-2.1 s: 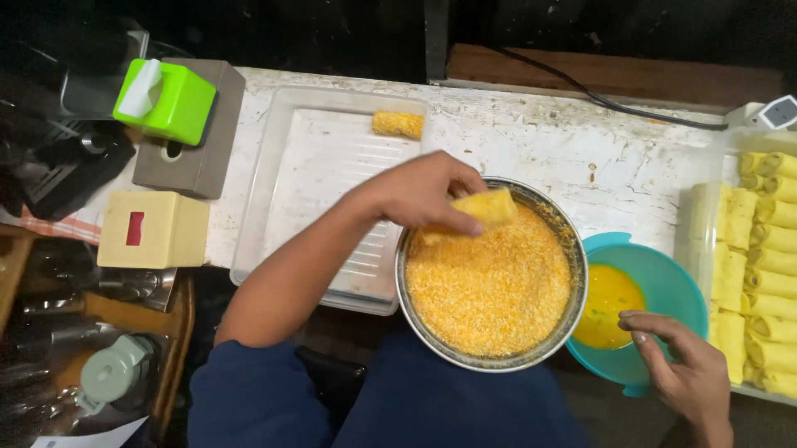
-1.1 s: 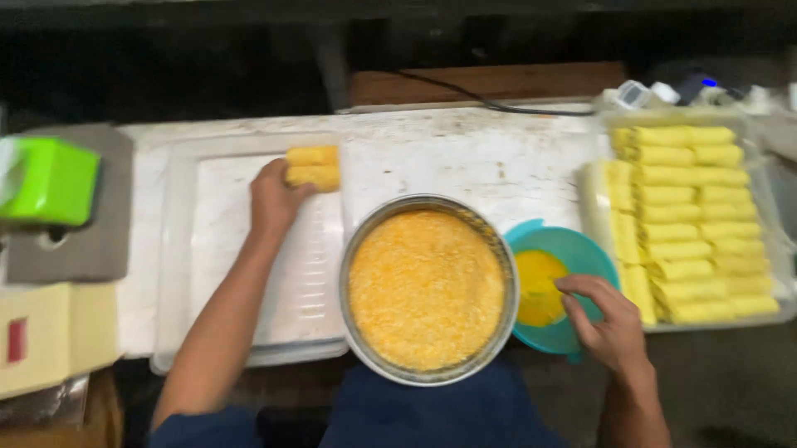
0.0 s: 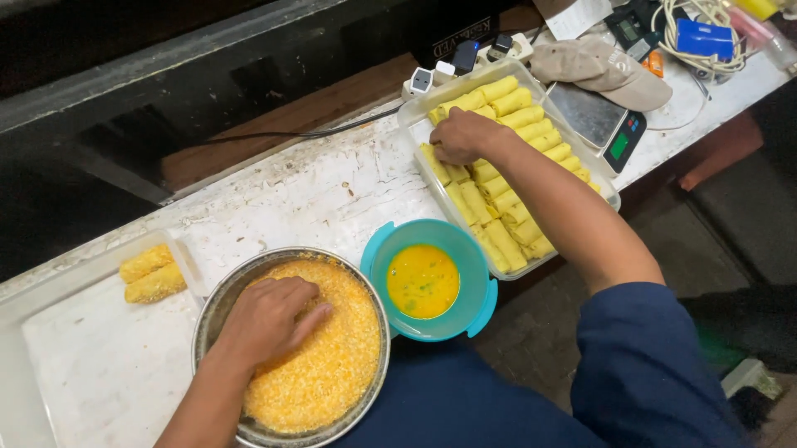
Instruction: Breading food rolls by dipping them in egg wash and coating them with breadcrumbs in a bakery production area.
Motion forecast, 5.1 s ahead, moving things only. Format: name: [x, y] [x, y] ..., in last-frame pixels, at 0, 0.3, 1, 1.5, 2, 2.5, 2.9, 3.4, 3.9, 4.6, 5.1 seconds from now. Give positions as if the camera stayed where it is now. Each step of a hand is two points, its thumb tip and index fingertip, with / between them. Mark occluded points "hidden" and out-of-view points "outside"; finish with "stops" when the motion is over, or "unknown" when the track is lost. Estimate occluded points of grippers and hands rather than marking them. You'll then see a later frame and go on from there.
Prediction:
yellow food roll: [455, 168] [454, 167] [465, 169] [494, 161] [416, 259] [416, 264] [416, 269] [421, 280] [442, 275] [422, 294] [422, 294]
left hand: [326, 311]/[313, 304] [324, 305]/[310, 304] [319, 300]/[309, 304] [319, 301]/[308, 306] [323, 309]/[311, 313] [322, 309]/[315, 311] [319, 309]/[313, 310] [319, 308]/[315, 308] [318, 306]/[311, 309] [304, 293]/[294, 290] [307, 296]/[298, 294]
right hand: [436, 150]/[443, 152] [439, 155]/[435, 143] [482, 179]/[462, 165] [493, 170]/[488, 154] [423, 276]/[413, 253] [429, 279]/[423, 263] [427, 278]/[419, 257] [435, 283]/[432, 275] [445, 293]/[417, 276] [449, 269]/[434, 251] [442, 271]/[422, 257]

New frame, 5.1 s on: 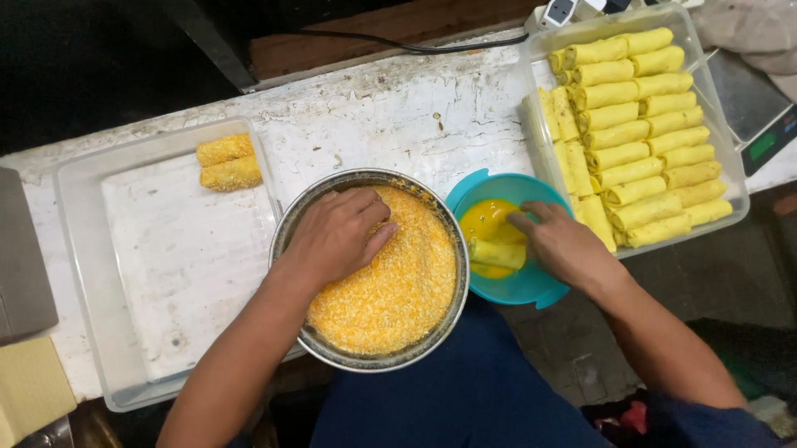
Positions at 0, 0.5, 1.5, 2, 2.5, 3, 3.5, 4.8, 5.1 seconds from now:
yellow food roll: [498, 254] [481, 256] [562, 218] [376, 253] [384, 256] hidden hidden [221, 210] [247, 205]
yellow food roll: [564, 113] [564, 113] [564, 113] [564, 113] [564, 113] [564, 113] [564, 113] [564, 113] [552, 99]
left hand: [390, 230]/[381, 226] [387, 227]/[380, 226] [348, 239]/[344, 239] [398, 329]/[322, 246] [399, 289]/[355, 223] [396, 295]/[400, 232] [413, 261]/[386, 231] [228, 217]/[212, 192] [265, 221]/[249, 193]
right hand: [529, 237]/[512, 217] [493, 262]/[489, 248] [570, 236]/[565, 202] [421, 280]/[417, 282] [525, 243]/[522, 247] [527, 249]/[520, 252] [578, 150]/[580, 125] [553, 109]/[543, 90] [546, 105]/[544, 92]

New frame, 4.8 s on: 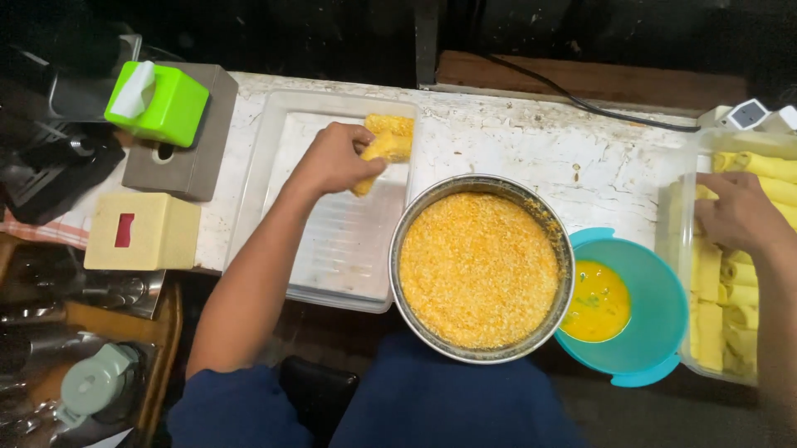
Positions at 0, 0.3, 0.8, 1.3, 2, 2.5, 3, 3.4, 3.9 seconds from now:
yellow food roll: [706, 195] [706, 191] [708, 201] [725, 204] [604, 290] [587, 303] [588, 294] [575, 303] [580, 299]
left hand: [386, 167]/[378, 144] [395, 187]/[391, 161] [393, 173]/[360, 141] [397, 174]/[358, 135] [502, 255]/[509, 227] [512, 269]/[515, 252] [508, 268]/[509, 254] stops
right hand: [703, 200]/[697, 181] [698, 193]/[698, 182] [695, 205]/[695, 192] [723, 202]/[770, 168] [595, 304]/[593, 259] [577, 318]/[597, 281] [569, 314]/[598, 301] [572, 319]/[583, 297] [571, 320]/[594, 296]

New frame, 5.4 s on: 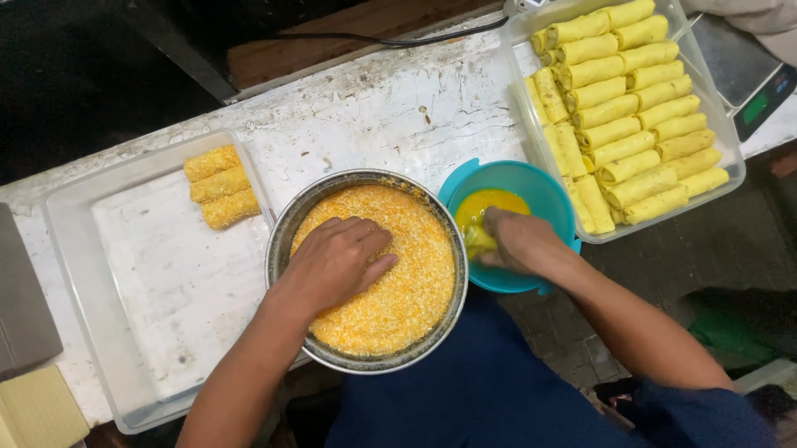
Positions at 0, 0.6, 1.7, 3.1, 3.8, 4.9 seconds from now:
yellow food roll: [479, 240] [481, 246] [509, 215] [452, 222] [372, 238] hidden
left hand: [393, 258]/[389, 243] [391, 257]/[389, 243] [388, 256]/[385, 245] [391, 322]/[331, 281] [385, 312]/[345, 275] [383, 297]/[381, 206]
right hand: [480, 260]/[494, 235] [487, 260]/[485, 229] [507, 237]/[493, 208] [467, 226]/[455, 219] [526, 232]/[520, 226] [519, 240]/[511, 229]

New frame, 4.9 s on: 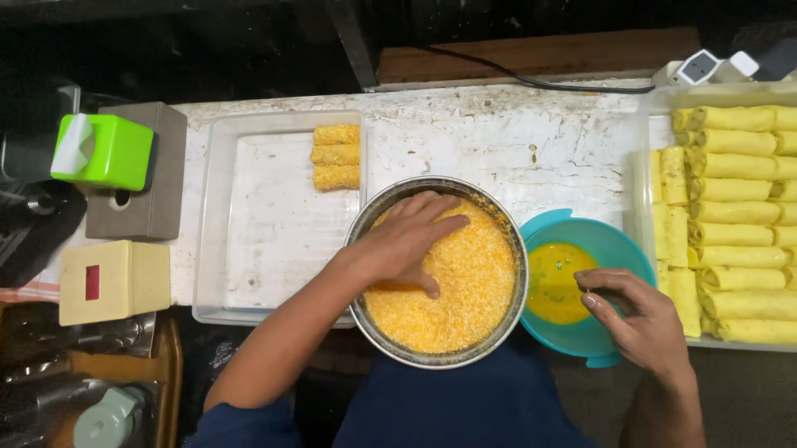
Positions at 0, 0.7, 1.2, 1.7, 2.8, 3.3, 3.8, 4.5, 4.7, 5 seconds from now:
yellow food roll: hidden [447, 254] [440, 252] [433, 249] [338, 204] stops
yellow food roll: [677, 235] [677, 235] [677, 235] [677, 235] [677, 235] [677, 235] [677, 235] [681, 248] [688, 242] [725, 244]
left hand: [436, 298]/[465, 218] [464, 284]/[458, 248] [448, 252]/[440, 201] [449, 245]/[405, 237] [337, 227]/[309, 190] [332, 215]/[308, 178] [363, 205]/[347, 173] [414, 239]/[408, 210] [417, 239]/[411, 210] [425, 239]/[419, 208]
right hand: [586, 299]/[581, 285] [606, 287]/[607, 273] [667, 223]/[673, 193] [674, 222]/[664, 197] [679, 218]/[684, 221] [668, 222]/[677, 226] [671, 231]/[674, 226] [674, 245]/[667, 217] [684, 245]/[672, 223] [709, 257]/[702, 241]

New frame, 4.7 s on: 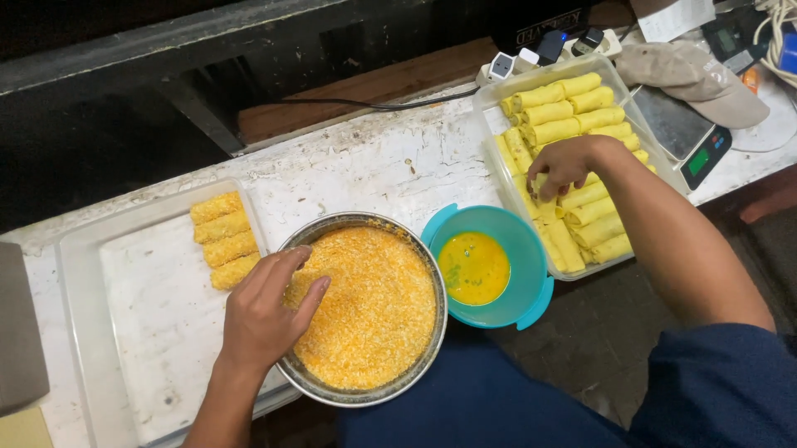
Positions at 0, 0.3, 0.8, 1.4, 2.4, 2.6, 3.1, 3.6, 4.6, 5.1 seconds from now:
yellow food roll: [545, 197] [569, 189] [563, 221] [554, 216] [567, 212] [559, 218] [458, 261] [460, 258] [453, 294] [456, 290]
left hand: [325, 278]/[308, 253] [333, 274]/[316, 249] [338, 265]/[324, 239] [338, 267]/[325, 244] [343, 273]/[332, 249] [344, 272]/[334, 248] [345, 278]/[333, 256] [348, 278]/[335, 256] [362, 282]/[350, 258] [365, 281]/[353, 255]
right hand: [543, 200]/[530, 186] [562, 203]/[554, 193] [555, 243]/[575, 211] [557, 232]/[556, 214] [569, 203]/[566, 193] [566, 214]/[546, 201] [458, 267]/[449, 248] [479, 273]/[460, 242] [458, 294]/[449, 284] [462, 297]/[449, 281]

